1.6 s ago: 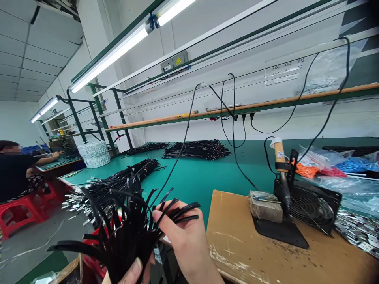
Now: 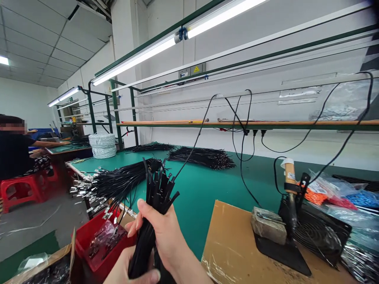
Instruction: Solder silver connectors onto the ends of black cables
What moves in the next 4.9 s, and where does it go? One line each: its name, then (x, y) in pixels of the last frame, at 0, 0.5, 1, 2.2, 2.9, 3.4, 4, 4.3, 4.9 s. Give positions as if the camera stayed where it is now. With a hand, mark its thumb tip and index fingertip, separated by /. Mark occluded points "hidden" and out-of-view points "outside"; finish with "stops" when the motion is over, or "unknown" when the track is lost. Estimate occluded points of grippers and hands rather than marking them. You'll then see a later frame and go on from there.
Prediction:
bundle of black cables: (152, 221) (137, 220) (135, 224) (117, 226) (125, 230) (122, 228) (133, 233) (150, 229) (153, 246)
yellow rubber band: hidden hidden hidden (142, 239) (157, 228) (145, 250) (176, 234) (189, 227) hidden
right hand: (140, 196)/(138, 227) (119, 206)/(116, 207) (118, 205)/(112, 217) (166, 217)/(171, 225) (188, 188)/(179, 194) (177, 257)/(179, 276) (196, 177)/(169, 193) (179, 172)/(172, 200) (172, 222)/(174, 236)

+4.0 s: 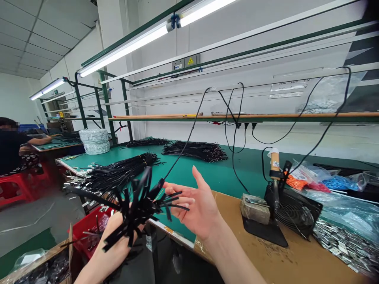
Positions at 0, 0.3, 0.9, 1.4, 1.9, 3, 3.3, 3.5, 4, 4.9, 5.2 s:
bundle of black cables: (131, 221) (147, 217) (151, 231) (159, 232) (149, 219) (146, 214) (141, 215) (144, 216) (145, 219) (154, 232) (152, 226)
yellow rubber band: (172, 217) (183, 211) hidden hidden hidden (177, 211) (178, 205) (174, 216) (175, 202) (171, 213) (160, 216)
left hand: (147, 217)/(145, 217) (156, 221)/(155, 217) (160, 235)/(161, 225) (168, 237)/(165, 228) (160, 217)/(158, 217) (154, 210)/(139, 243) (154, 214)/(149, 235) (156, 218)/(152, 227) (158, 218)/(154, 216) (157, 237)/(154, 225) (160, 229)/(156, 227)
right hand: (191, 167)/(164, 182) (174, 162)/(167, 188) (168, 208)/(170, 220) (181, 227)/(170, 233) (171, 220)/(182, 215) (189, 192)/(192, 203) (201, 191)/(189, 198) (209, 184)/(195, 189) (202, 176)/(182, 181) (175, 223)/(167, 205) (172, 253)/(162, 237)

